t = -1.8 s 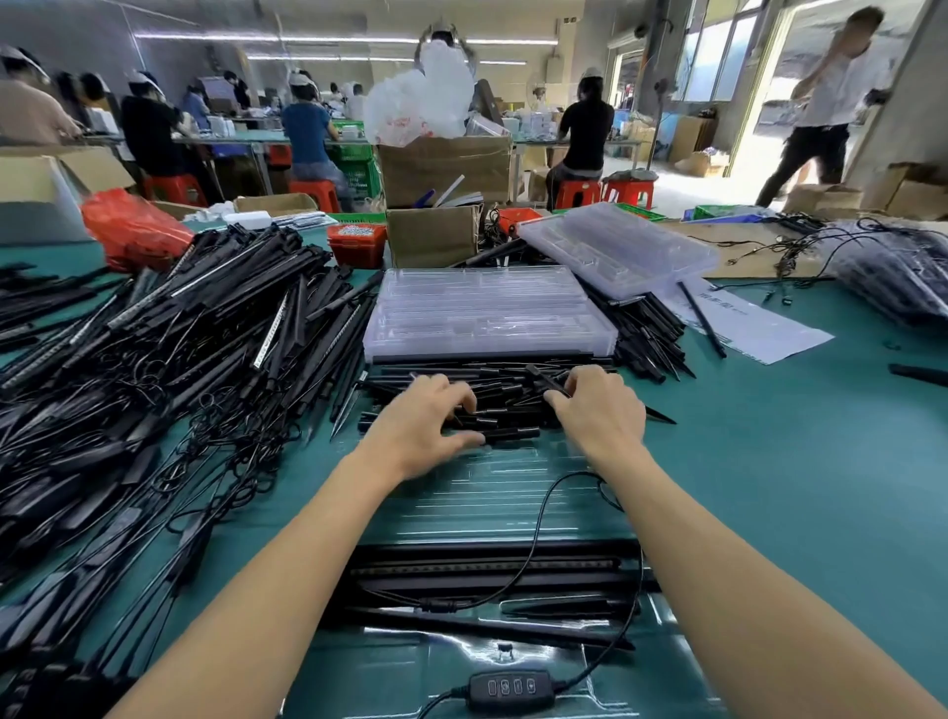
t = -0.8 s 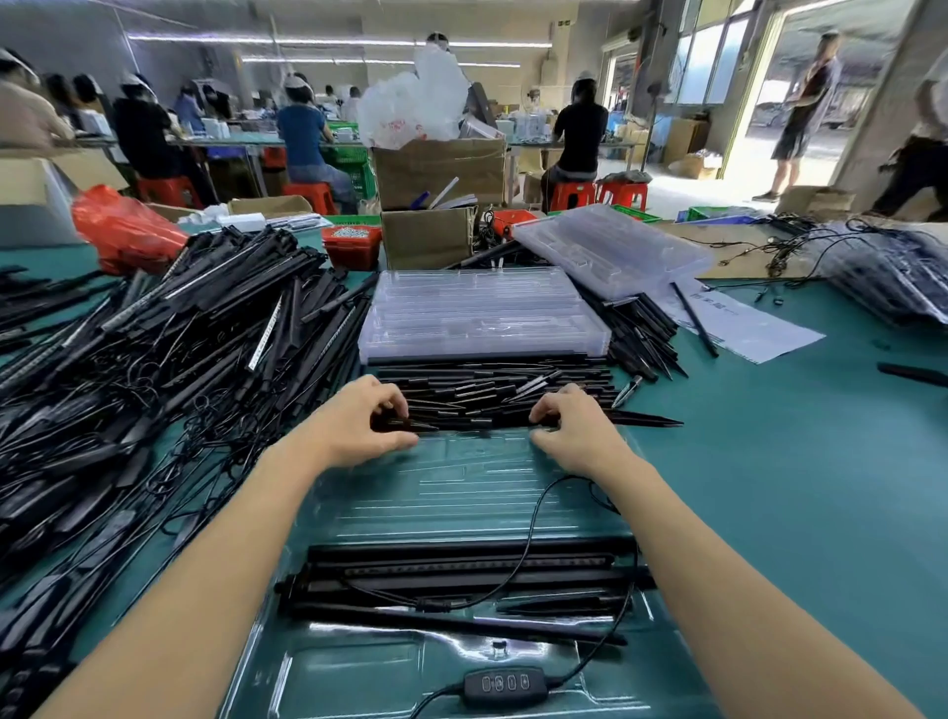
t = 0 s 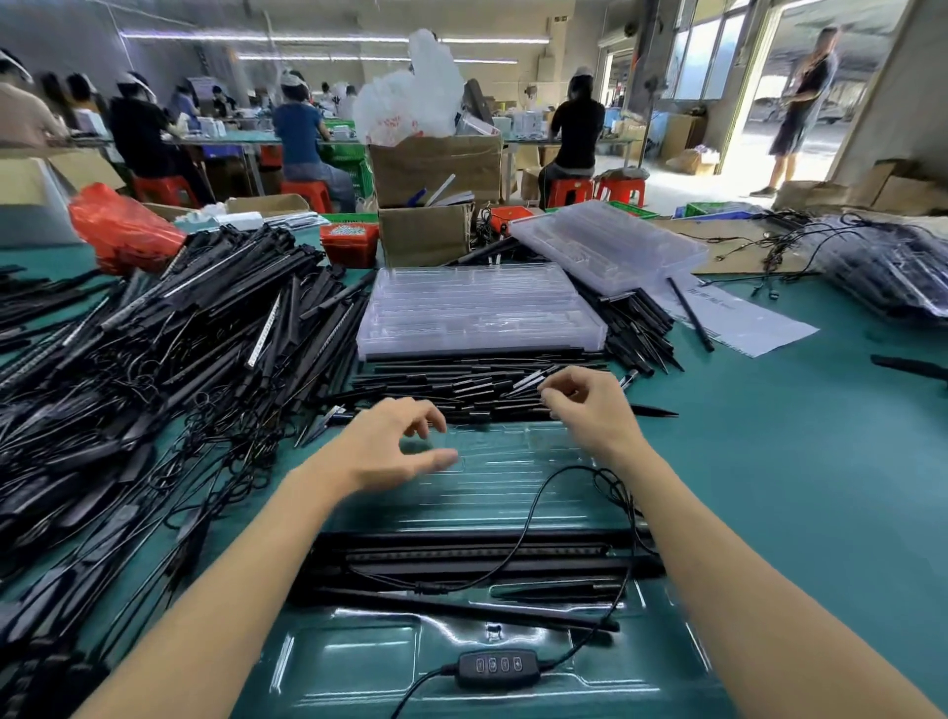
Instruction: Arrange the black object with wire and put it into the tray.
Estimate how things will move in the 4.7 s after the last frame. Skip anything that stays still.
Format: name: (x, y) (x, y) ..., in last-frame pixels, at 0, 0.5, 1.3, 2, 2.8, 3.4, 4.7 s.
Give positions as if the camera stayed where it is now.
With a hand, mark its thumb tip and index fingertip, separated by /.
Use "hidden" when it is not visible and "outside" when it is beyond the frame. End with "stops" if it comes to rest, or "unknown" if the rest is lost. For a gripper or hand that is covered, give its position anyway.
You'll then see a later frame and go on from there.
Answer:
left hand: (458, 456)/(445, 439) (513, 530)/(478, 502) (551, 439)/(540, 433) (527, 456)/(508, 435) (540, 429)/(528, 416) (519, 641)/(518, 505) (519, 654)/(510, 497)
right hand: (545, 392)/(539, 397) (567, 487)/(596, 480) (569, 439)/(538, 396) (557, 480)/(542, 465) (536, 469)/(537, 462) (643, 420)/(623, 440) (577, 617)/(627, 610)

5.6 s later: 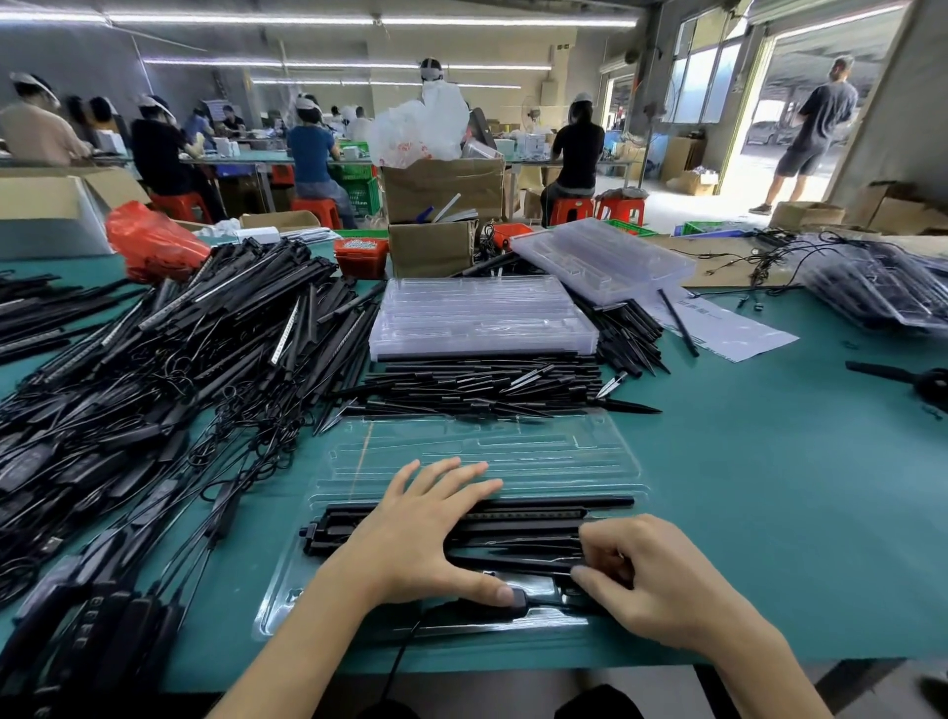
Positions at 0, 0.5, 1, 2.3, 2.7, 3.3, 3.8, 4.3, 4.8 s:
left hand: (513, 598)/(505, 476) (511, 590)/(504, 476) (500, 544)/(502, 477) (495, 519)/(507, 480) (491, 529)/(508, 482) (491, 498)/(493, 464) (343, 432)/(323, 429) (342, 384)/(335, 407) (292, 368)/(319, 401)
right hand: (573, 568)/(621, 572) (569, 601)/(624, 569) (576, 586)/(613, 572) (590, 594)/(590, 554) (584, 594)/(590, 553) (577, 565)/(590, 557) (583, 570)/(599, 566) (581, 569)/(597, 565) (579, 572)/(592, 561)

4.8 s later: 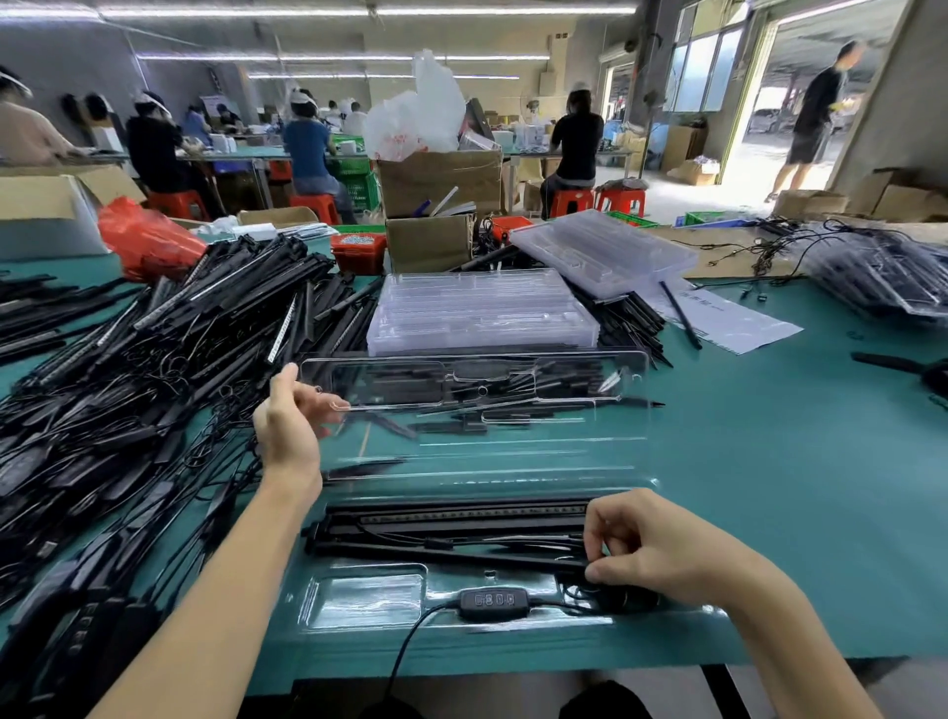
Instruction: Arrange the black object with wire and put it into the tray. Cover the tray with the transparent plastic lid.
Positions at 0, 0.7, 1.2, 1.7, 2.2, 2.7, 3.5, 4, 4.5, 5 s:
clear plastic clamshell tray with lid: (474, 511) (479, 520) (480, 542) (490, 540) (494, 533) stops
black light bar with wire and controller: (474, 517) (479, 508) (481, 508) (485, 506) (489, 498) (489, 498) (489, 498) (491, 496) (483, 492) (483, 492)
left hand: (287, 367)/(315, 400) (314, 413)/(340, 428) (458, 498)/(429, 480) (486, 516)/(448, 453) (488, 517)/(452, 449) (479, 498)/(448, 448) (478, 493)/(445, 452) (481, 499)/(454, 445) (511, 550)/(515, 488) (513, 547)/(530, 479)
right hand: (581, 571)/(594, 559) (582, 558)/(599, 550) (582, 554)/(599, 548) (639, 562)/(623, 561) (720, 485)/(683, 516) (714, 523)/(674, 502) (604, 574)/(597, 546) (602, 564)/(600, 559) (653, 540)/(626, 548) (658, 508)/(624, 538)

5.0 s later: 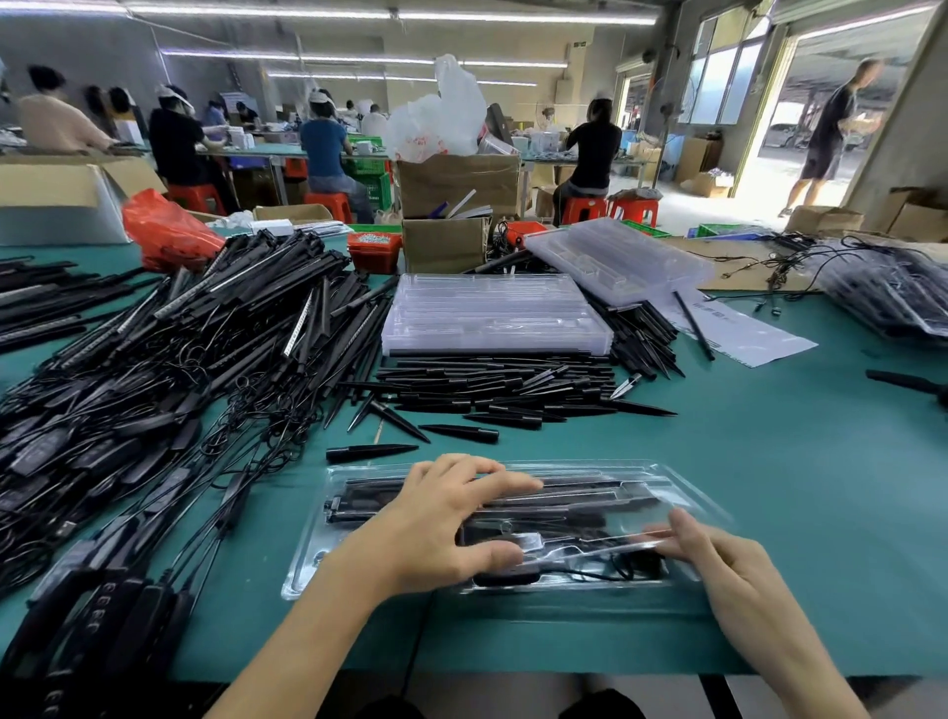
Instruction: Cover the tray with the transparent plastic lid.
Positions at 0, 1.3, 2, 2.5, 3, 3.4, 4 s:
clear plastic clamshell tray with lid: (504, 529) (497, 525) (494, 524) (494, 514) stops
left hand: (525, 547)/(543, 480) (574, 608)/(577, 574) (575, 610)/(579, 587) (584, 557)/(609, 533) (558, 537)/(565, 471) stops
right hand: (672, 515)/(635, 544) (713, 535)/(698, 566) (666, 534)/(682, 532) (668, 520)/(713, 545) (669, 517)/(687, 546) stops

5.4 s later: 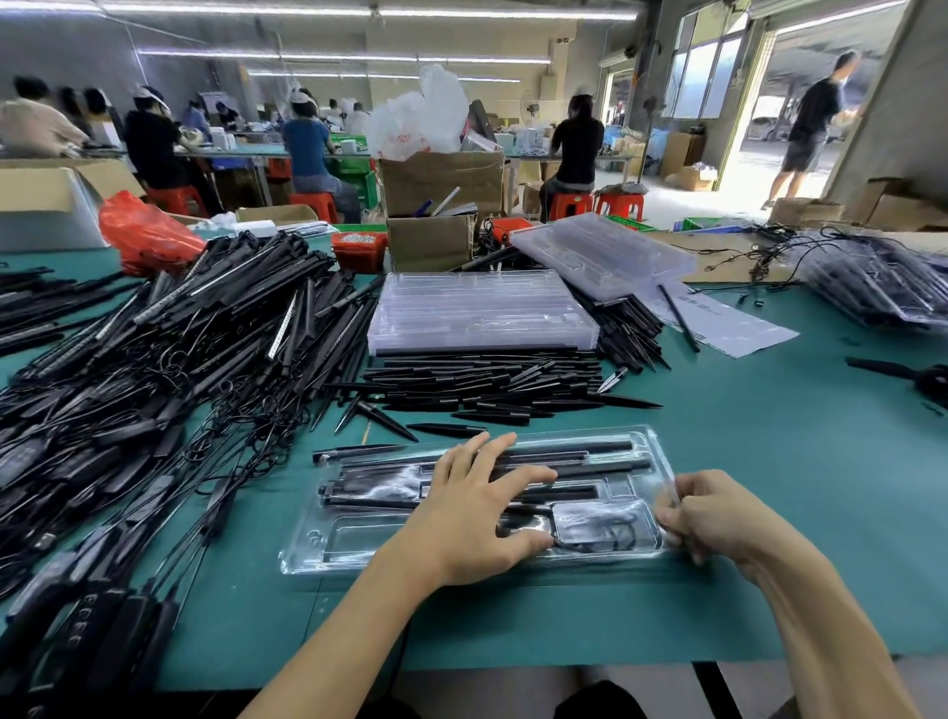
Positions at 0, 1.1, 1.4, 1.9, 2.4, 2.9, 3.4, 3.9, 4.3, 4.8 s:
clear plastic clamshell tray with lid: (483, 503) (491, 507) (491, 506) (493, 506) (492, 506) (511, 504) stops
black light bar with wire and controller: (483, 474) (490, 485) (491, 484) (493, 486) (492, 486) (508, 482) stops
left hand: (547, 531)/(553, 469) (495, 510)/(494, 451) (498, 511)/(494, 451) (497, 510)/(494, 452) (492, 513)/(494, 453) (510, 517)/(509, 433) (500, 519)/(491, 445) (496, 521)/(488, 451) (497, 522)/(486, 447) (463, 546)/(370, 567)
right hand: (671, 518)/(673, 527) (590, 561)/(589, 529) (611, 550)/(591, 532) (601, 555)/(562, 508) (606, 564)/(561, 513) (488, 498)/(511, 455) (494, 501)/(499, 459) (495, 511)/(502, 463) (489, 515)/(491, 442) (491, 479)/(513, 432)

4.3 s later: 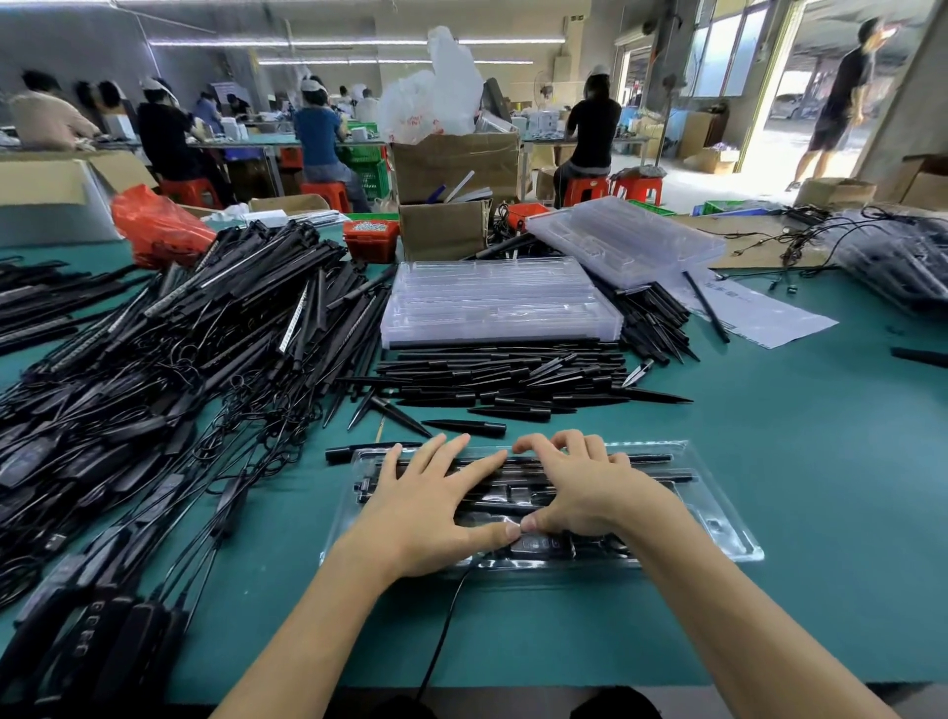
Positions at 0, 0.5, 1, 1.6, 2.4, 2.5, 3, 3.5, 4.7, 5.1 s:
clear plastic clamshell tray with lid: (533, 504) (534, 505) (532, 501) (563, 492) (608, 488) (607, 487) (605, 489) (617, 480) (614, 458) (616, 430)
black light bar with wire and controller: (524, 483) (526, 482) (523, 478) (551, 470) (593, 466) (593, 464) (590, 467) (600, 459) (599, 440) (602, 414)
left hand: (520, 527)/(506, 445) (485, 556)/(386, 575) (480, 582)/(449, 596) (305, 537)/(390, 451) (397, 467)/(436, 502) (352, 432)/(463, 460) (381, 398)/(401, 341) (439, 511)/(433, 484) (474, 432)/(472, 475) (480, 381)/(491, 398)
right hand: (510, 517)/(511, 439) (512, 480)/(534, 429) (503, 473)/(547, 455) (533, 461)/(571, 446) (576, 420)/(617, 439) (575, 417)/(617, 436) (573, 418)/(613, 441) (574, 413)/(639, 438) (589, 392)/(652, 423) (633, 349)/(626, 411)

